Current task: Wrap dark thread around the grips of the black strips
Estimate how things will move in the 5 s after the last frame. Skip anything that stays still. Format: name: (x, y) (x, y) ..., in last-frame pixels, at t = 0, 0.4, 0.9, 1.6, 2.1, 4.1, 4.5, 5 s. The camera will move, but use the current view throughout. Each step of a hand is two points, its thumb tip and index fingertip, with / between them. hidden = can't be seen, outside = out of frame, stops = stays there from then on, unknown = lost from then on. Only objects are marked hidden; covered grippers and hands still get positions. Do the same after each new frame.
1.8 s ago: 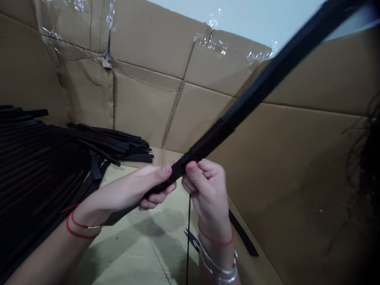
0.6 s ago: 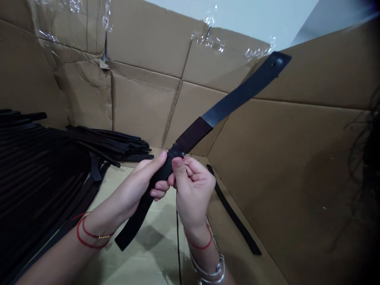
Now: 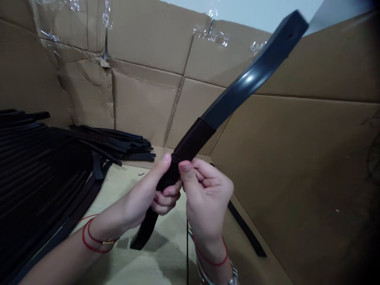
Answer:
curved black strip with wrapped grip: (189, 146) (179, 153) (184, 151) (169, 137) (172, 146) (138, 122) (155, 133) (179, 136)
dark thread: (187, 241) (184, 247) (183, 248) (175, 225) (185, 237) (103, 245) (159, 208) (172, 206)
left hand: (171, 150)/(164, 191) (166, 153)/(165, 177) (170, 151)/(163, 187) (156, 141)/(163, 166) (167, 149)/(172, 179) (133, 125)/(137, 161) (154, 137)/(146, 164) (170, 155)/(157, 164)
right hand: (176, 157)/(179, 183) (163, 162)/(164, 185) (173, 159)/(172, 184) (168, 154)/(165, 146) (164, 156)/(160, 161) (164, 259)/(175, 200) (149, 148)/(147, 147) (172, 142)/(167, 139)

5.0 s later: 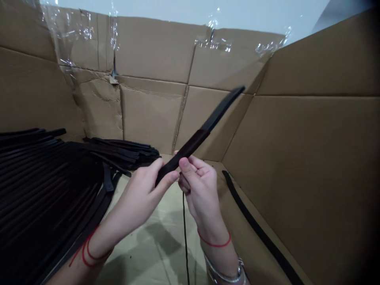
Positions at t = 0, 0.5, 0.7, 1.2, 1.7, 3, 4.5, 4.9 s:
curved black strip with wrapped grip: (187, 150) (192, 150) (188, 150) (202, 146) (200, 144) (196, 145) (202, 136) (218, 141)
dark thread: (185, 230) (188, 242) (190, 243) (188, 238) (192, 240) (190, 252) (185, 247) (185, 249)
left hand: (180, 171)/(166, 179) (173, 164)/(174, 193) (176, 171)/(176, 196) (177, 168)/(169, 184) (177, 167)/(172, 189) (176, 171)/(176, 199) (179, 174)/(176, 196) (182, 175)/(172, 191)
right hand: (181, 156)/(175, 153) (176, 165)/(171, 162) (174, 167)/(171, 174) (186, 160)/(184, 164) (188, 159)/(185, 161) (179, 164)/(181, 184) (179, 166)/(174, 172) (185, 166)/(179, 160)

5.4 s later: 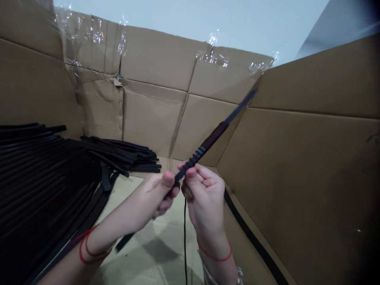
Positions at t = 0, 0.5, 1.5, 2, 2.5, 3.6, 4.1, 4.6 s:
curved black strip with wrapped grip: (210, 141) (214, 144) (213, 146) (225, 151) (210, 159) (194, 153) (198, 150) (204, 151)
dark thread: (185, 236) (193, 238) (197, 239) (208, 240) (203, 239) (191, 221) (194, 230) (201, 230)
left hand: (178, 168)/(177, 195) (185, 174)/(182, 202) (181, 172)/(179, 201) (187, 176)/(183, 208) (181, 169)/(170, 209) (175, 162)/(182, 193) (177, 162)/(174, 192) (183, 174)/(174, 191)
right hand: (185, 163)/(179, 164) (182, 169)/(170, 166) (185, 171)/(182, 180) (203, 168)/(192, 174) (180, 177)/(183, 179) (191, 161)/(180, 173) (183, 167)/(177, 165) (192, 165)/(182, 161)

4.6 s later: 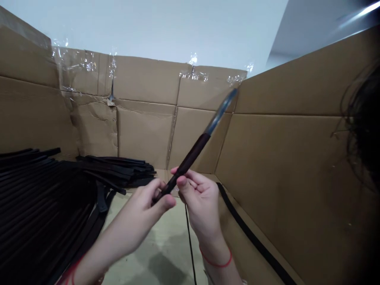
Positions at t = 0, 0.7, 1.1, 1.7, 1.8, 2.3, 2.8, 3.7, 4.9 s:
curved black strip with wrapped grip: (189, 161) (200, 161) (194, 165) (202, 163) (204, 159) (199, 156) (204, 157) (200, 156) (197, 165)
dark thread: (191, 241) (192, 246) (194, 254) (191, 254) (192, 263) (191, 251) (187, 250) (193, 254) (203, 257)
left hand: (172, 185)/(166, 204) (167, 179)/(163, 208) (165, 186)/(167, 220) (170, 183)/(169, 210) (176, 188)/(165, 202) (182, 201)/(172, 211) (171, 181)/(169, 203) (184, 197)/(176, 207) (175, 188)/(178, 226)
right hand: (177, 176)/(170, 172) (182, 181)/(177, 178) (179, 183)/(164, 177) (179, 182)/(167, 178) (182, 177)/(174, 172) (187, 175)/(174, 175) (176, 175)/(166, 176) (175, 182)/(169, 182) (197, 177)/(180, 179)

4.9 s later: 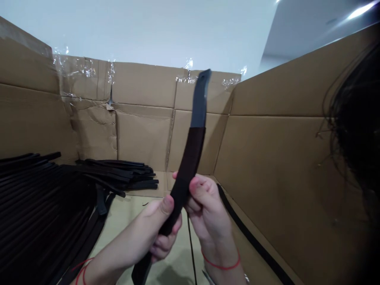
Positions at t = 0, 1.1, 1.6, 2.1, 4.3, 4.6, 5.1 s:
curved black strip with wrapped grip: (189, 165) (190, 157) (191, 156) (193, 165) (146, 143) (168, 157) (172, 158)
dark thread: (192, 249) (185, 241) (189, 247) (189, 248) (112, 284) (151, 271) (175, 243)
left hand: (169, 187)/(172, 224) (174, 195)/(167, 208) (170, 189)/(163, 208) (166, 187)/(172, 224) (136, 162)/(141, 189) (156, 176)/(152, 195) (155, 173)/(156, 205)
right hand: (187, 176)/(174, 179) (178, 177)/(169, 176) (177, 172)/(172, 177) (174, 189)/(164, 181) outside/(201, 255) (144, 184)/(142, 178) (157, 182)/(150, 175)

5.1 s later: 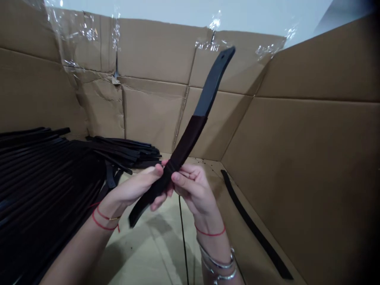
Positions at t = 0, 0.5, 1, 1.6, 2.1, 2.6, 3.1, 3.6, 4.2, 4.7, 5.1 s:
curved black strip with wrapped grip: (185, 146) (189, 143) (196, 141) (199, 138) (205, 137) (195, 136) (207, 135) (195, 130) (207, 129) (200, 127) (190, 134)
dark thread: (183, 236) (182, 239) (181, 237) (182, 239) (184, 242) (182, 240) (178, 239) (182, 240) (179, 237) (184, 236) (191, 247)
left hand: (165, 161)/(164, 192) (164, 156)/(162, 190) (171, 163)/(169, 181) (178, 171)/(171, 184) (169, 163)/(170, 191) (174, 167)/(170, 187) (169, 160)/(172, 185) (170, 164)/(170, 193) (167, 161)/(168, 186) (170, 166)/(165, 197) (169, 170)/(166, 197)
right hand: (167, 171)/(160, 162) (169, 168)/(166, 176) (173, 164)/(170, 162) (174, 163)/(170, 163) (177, 164)/(174, 165) (175, 162)/(168, 161) (173, 164)/(167, 167) (175, 166)/(169, 174) (174, 164)/(173, 183) (173, 166)/(172, 176) (167, 169)/(176, 192)

